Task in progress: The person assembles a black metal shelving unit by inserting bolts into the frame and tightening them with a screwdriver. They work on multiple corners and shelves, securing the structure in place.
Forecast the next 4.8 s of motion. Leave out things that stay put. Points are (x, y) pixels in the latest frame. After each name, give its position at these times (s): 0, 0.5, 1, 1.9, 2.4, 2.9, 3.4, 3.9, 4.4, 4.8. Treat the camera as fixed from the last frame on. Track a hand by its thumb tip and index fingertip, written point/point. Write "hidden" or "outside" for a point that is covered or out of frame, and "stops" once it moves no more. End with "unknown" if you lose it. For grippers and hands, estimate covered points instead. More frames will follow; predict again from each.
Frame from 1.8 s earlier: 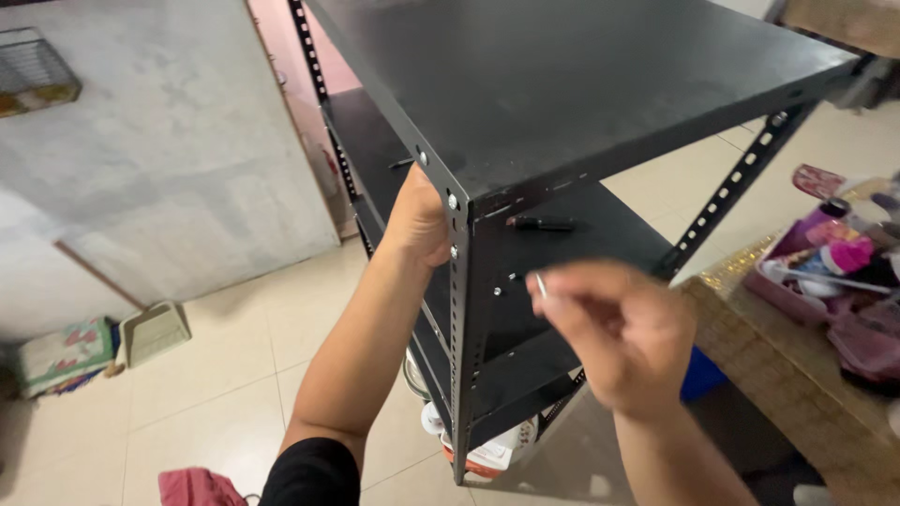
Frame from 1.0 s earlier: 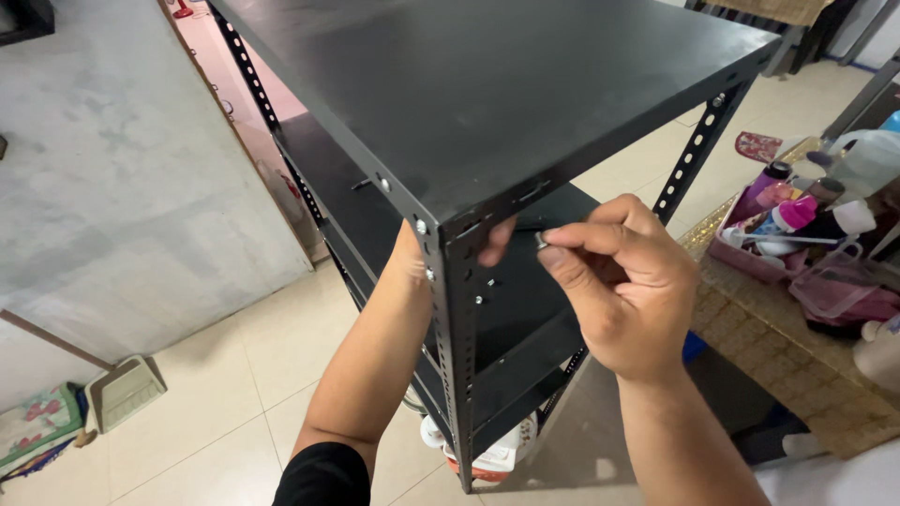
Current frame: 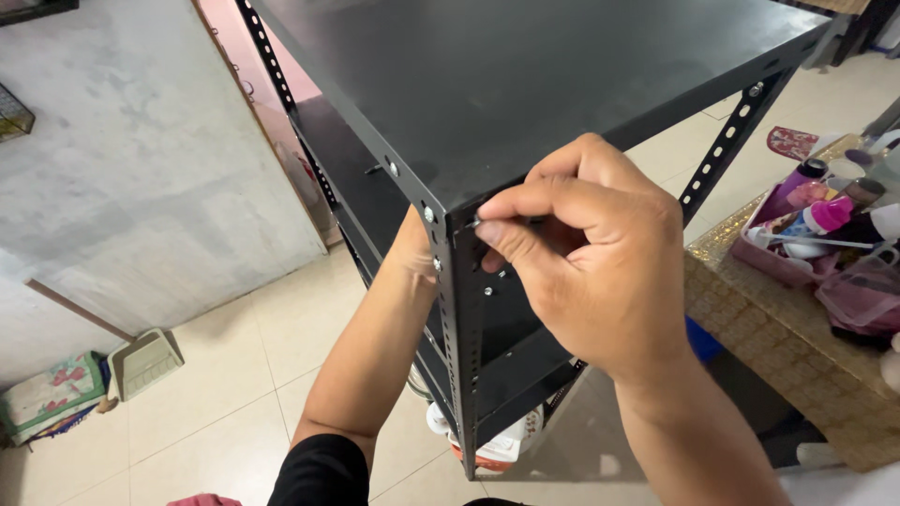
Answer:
silver bolt: (475, 222) (477, 217) (478, 215) (476, 218) (491, 219) (493, 213) (498, 218) stops
left hand: (471, 196)/(503, 184) (486, 217)/(511, 178) (509, 231)/(511, 195) (442, 300)/(452, 293) (459, 207)/(466, 177) (485, 194)/(506, 151) (516, 155)/(534, 112) (507, 191)/(528, 159) (495, 197)/(529, 174) (510, 182)/(538, 153)
right hand: (477, 212)/(482, 203) (480, 215)/(494, 174) (474, 212)/(496, 173) (478, 213)/(493, 177) (490, 212)/(509, 175) (492, 206)/(511, 171) (496, 214)/(514, 172) (494, 215)/(512, 172) stops

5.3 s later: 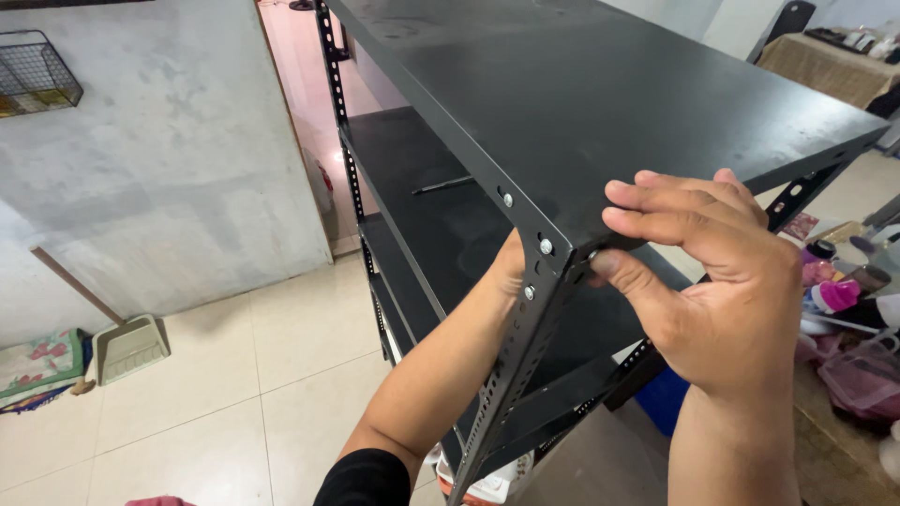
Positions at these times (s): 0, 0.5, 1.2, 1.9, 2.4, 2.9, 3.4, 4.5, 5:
silver bolt: hidden hidden hidden hidden (637, 299) (646, 238) (651, 231) (642, 234) (639, 233)
left hand: (589, 227)/(615, 207) (612, 235)/(618, 206) (538, 302)/(540, 293) (478, 301)/(482, 296) (514, 205)/(528, 203) (580, 209)/(587, 225) (595, 210)/(602, 213) (592, 211)/(604, 211) (589, 213)/(608, 206)
right hand: (590, 255)/(615, 221) (595, 252)/(621, 217) (601, 256)/(604, 250) (519, 210)/(521, 206) (639, 305)/(645, 302) (643, 233)/(647, 226) (645, 219)/(663, 209) (642, 218)/(675, 219) (641, 221)/(678, 215)

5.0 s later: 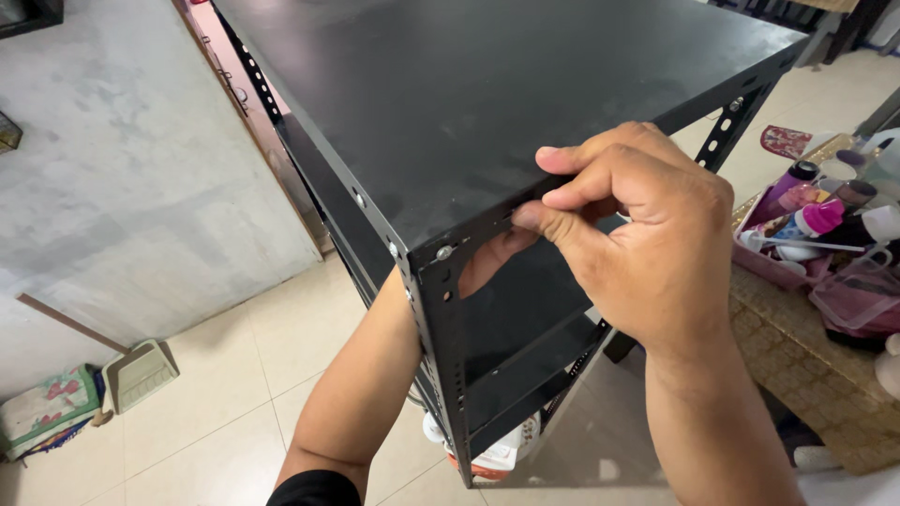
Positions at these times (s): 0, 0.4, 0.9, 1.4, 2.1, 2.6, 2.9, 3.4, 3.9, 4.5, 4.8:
silver bolt: (513, 218) (510, 217) (511, 214) (514, 213) (523, 211) (513, 216) (510, 214) (537, 215) stops
left hand: (488, 194)/(513, 182) (481, 194)/(513, 173) (486, 187)/(513, 186) (503, 165)/(521, 172) (505, 137)/(523, 137) (504, 182)/(522, 177) (507, 184)/(525, 178) (467, 154)/(482, 141) (410, 163)/(418, 147) (441, 204)/(446, 190) (447, 239)/(456, 229)
right hand: (524, 201)/(556, 190) (519, 202)/(553, 191) (524, 197)/(558, 193) (521, 201)/(560, 196) (526, 197)/(570, 192) (512, 202)/(559, 194) (512, 203)/(554, 199) (572, 161)/(580, 164) (501, 154)/(506, 153) (491, 150)/(493, 149) (480, 210)/(468, 214)

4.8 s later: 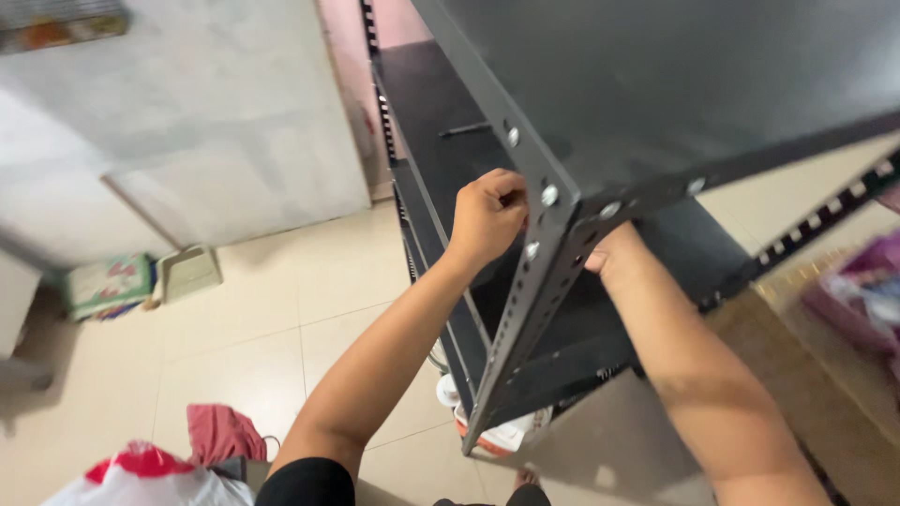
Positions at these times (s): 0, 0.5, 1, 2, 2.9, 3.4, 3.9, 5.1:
silver bolt: hidden hidden hidden (563, 268) (592, 277) hidden hidden hidden
left hand: (518, 205)/(530, 196) (541, 281)/(547, 263) (538, 261)/(545, 261) (526, 242)/(549, 231) (496, 209)/(513, 201) (532, 258)/(538, 244) (543, 260)/(555, 244) (543, 255)/(549, 248)
right hand: (560, 181)/(546, 183) (562, 262)/(556, 259) (568, 282)/(565, 273) (551, 279)/(575, 272) (597, 287)/(613, 273) (576, 282)/(580, 277) (566, 277)/(571, 272) (565, 272)/(571, 273)

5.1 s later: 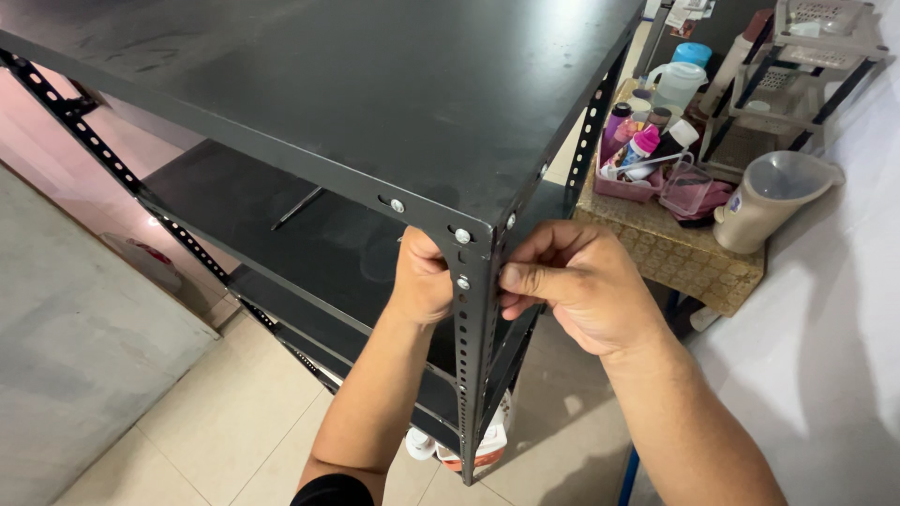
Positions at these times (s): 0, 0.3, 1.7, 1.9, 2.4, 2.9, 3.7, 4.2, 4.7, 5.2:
black-handled screwdriver: (401, 239) (401, 239) (401, 239) (401, 239) (401, 239) hidden hidden hidden (634, 303) (625, 313)
left hand: (484, 267)/(485, 259) (486, 270)/(482, 253) (503, 261)/(502, 242) (491, 272)/(497, 258) (404, 310)/(476, 256) (484, 279)/(465, 224) (479, 285)/(450, 214) (491, 268)/(449, 198) (497, 268)/(468, 213) (503, 273)/(470, 208)
right hand: (513, 269)/(516, 267) (513, 271)/(516, 269) (517, 266)/(518, 263) (514, 264)/(517, 264) (513, 271)/(517, 270) (513, 271)/(520, 270) (522, 227)/(530, 232) (491, 229)/(485, 217) (666, 332)/(682, 308) (660, 342)/(674, 320)

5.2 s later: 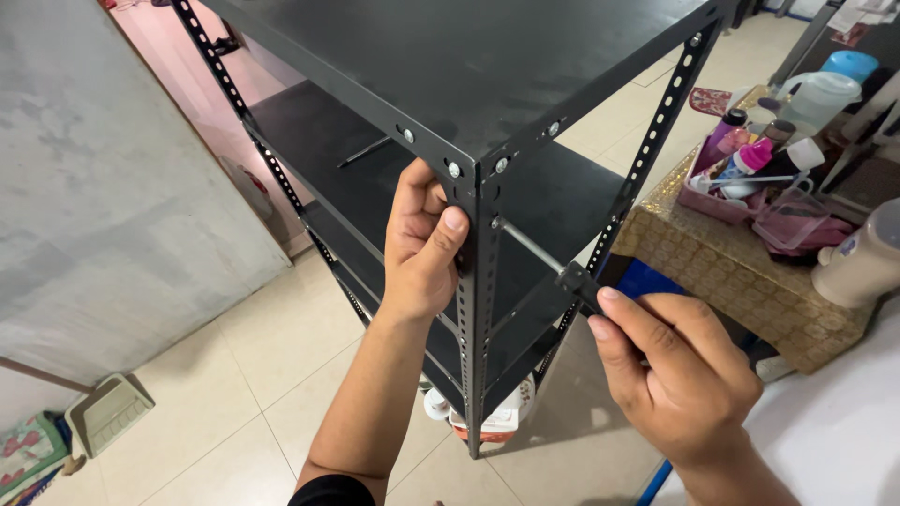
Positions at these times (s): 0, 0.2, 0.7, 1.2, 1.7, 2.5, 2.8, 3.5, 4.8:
silver bolt: (496, 224) (494, 223) (493, 221) (496, 219) (494, 217) (494, 213) (480, 216) stops
black-handled screwdriver: (578, 282) (576, 283) (572, 280) (571, 268) (578, 252) (561, 262) (592, 220) (574, 217) (585, 212)
left hand: (459, 213)/(450, 152) (457, 212)/(448, 153) (452, 211)/(446, 151) (460, 211)/(447, 156) (457, 214)/(441, 154) (463, 208)/(456, 153) (442, 191)/(477, 175) (446, 178)/(479, 172) (455, 181)/(484, 175)
right hand: (598, 313)/(612, 293) (597, 315)/(612, 294) (592, 319)/(605, 297) (589, 314)/(613, 273) (601, 302)/(615, 263) (590, 313)/(583, 278) (623, 269)/(625, 227) (612, 281)/(589, 240) (605, 232)/(616, 191)

